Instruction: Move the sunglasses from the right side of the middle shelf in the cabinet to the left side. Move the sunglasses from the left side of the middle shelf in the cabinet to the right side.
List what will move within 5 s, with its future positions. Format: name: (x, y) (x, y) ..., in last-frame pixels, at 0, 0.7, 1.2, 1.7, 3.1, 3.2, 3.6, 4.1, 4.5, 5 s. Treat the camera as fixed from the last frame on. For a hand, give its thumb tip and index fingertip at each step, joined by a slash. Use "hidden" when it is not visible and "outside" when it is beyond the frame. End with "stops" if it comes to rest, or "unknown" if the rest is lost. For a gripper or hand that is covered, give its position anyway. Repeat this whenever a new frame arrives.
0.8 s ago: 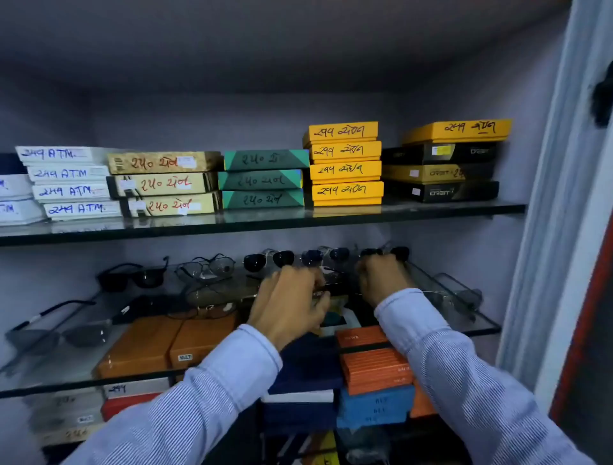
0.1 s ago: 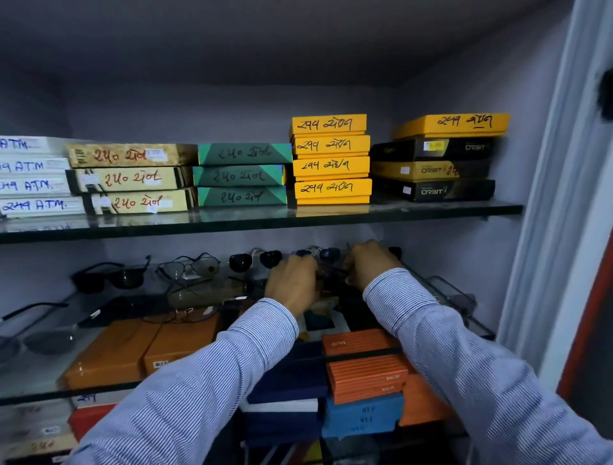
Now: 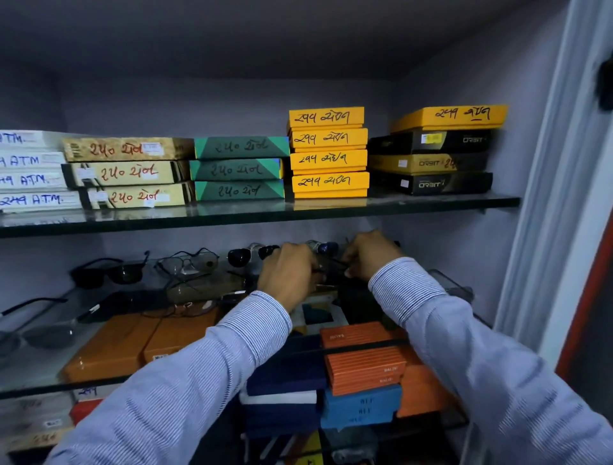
dark-lensed black sunglasses: (330, 273) (342, 313) (341, 311) (340, 311) (343, 311) (347, 301) stops
black-framed light-tinted glasses: hidden hidden hidden hidden hidden hidden (248, 289) (254, 286) (251, 308) (257, 324)
left hand: (316, 272)/(311, 265) (305, 290)/(310, 289) (308, 283)/(306, 280) (314, 285)/(301, 275) (319, 279)/(299, 274) (295, 267)/(283, 273) (214, 279)/(221, 287) (230, 286)/(232, 276) (205, 289)/(204, 288) (212, 307)/(210, 303)
right hand: (348, 274)/(343, 260) (363, 285)/(365, 278) (363, 283)/(369, 273) (361, 274)/(375, 260) (369, 276)/(376, 257) (349, 262)/(361, 256) (275, 289)/(285, 267) (275, 274)/(283, 268) (280, 279)/(296, 262) (283, 305)/(302, 274)

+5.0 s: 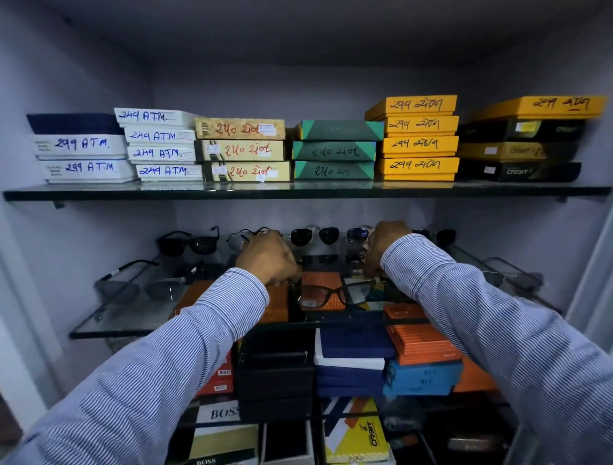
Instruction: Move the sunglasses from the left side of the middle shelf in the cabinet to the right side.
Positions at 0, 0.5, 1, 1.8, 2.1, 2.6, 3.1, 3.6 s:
black-framed light-tinted glasses: (335, 294) (319, 295) stops
thin metal-framed glasses: (265, 276) (265, 276) (255, 271) (235, 279) (233, 280) (240, 280) (240, 290) (239, 293)
left hand: (296, 276)/(294, 273) (270, 255)/(267, 250) (233, 266)/(233, 253) (214, 265)/(209, 260) (214, 265)/(207, 258) (213, 259)/(209, 257) (201, 269)/(200, 262) (200, 274)/(199, 262)
right hand: (363, 278)/(376, 253) (340, 254)/(348, 248) (278, 263)/(285, 248) (262, 258)/(276, 246) (259, 255)/(275, 247) (270, 247)/(288, 241) (276, 274)/(294, 255) (273, 275)/(290, 252)

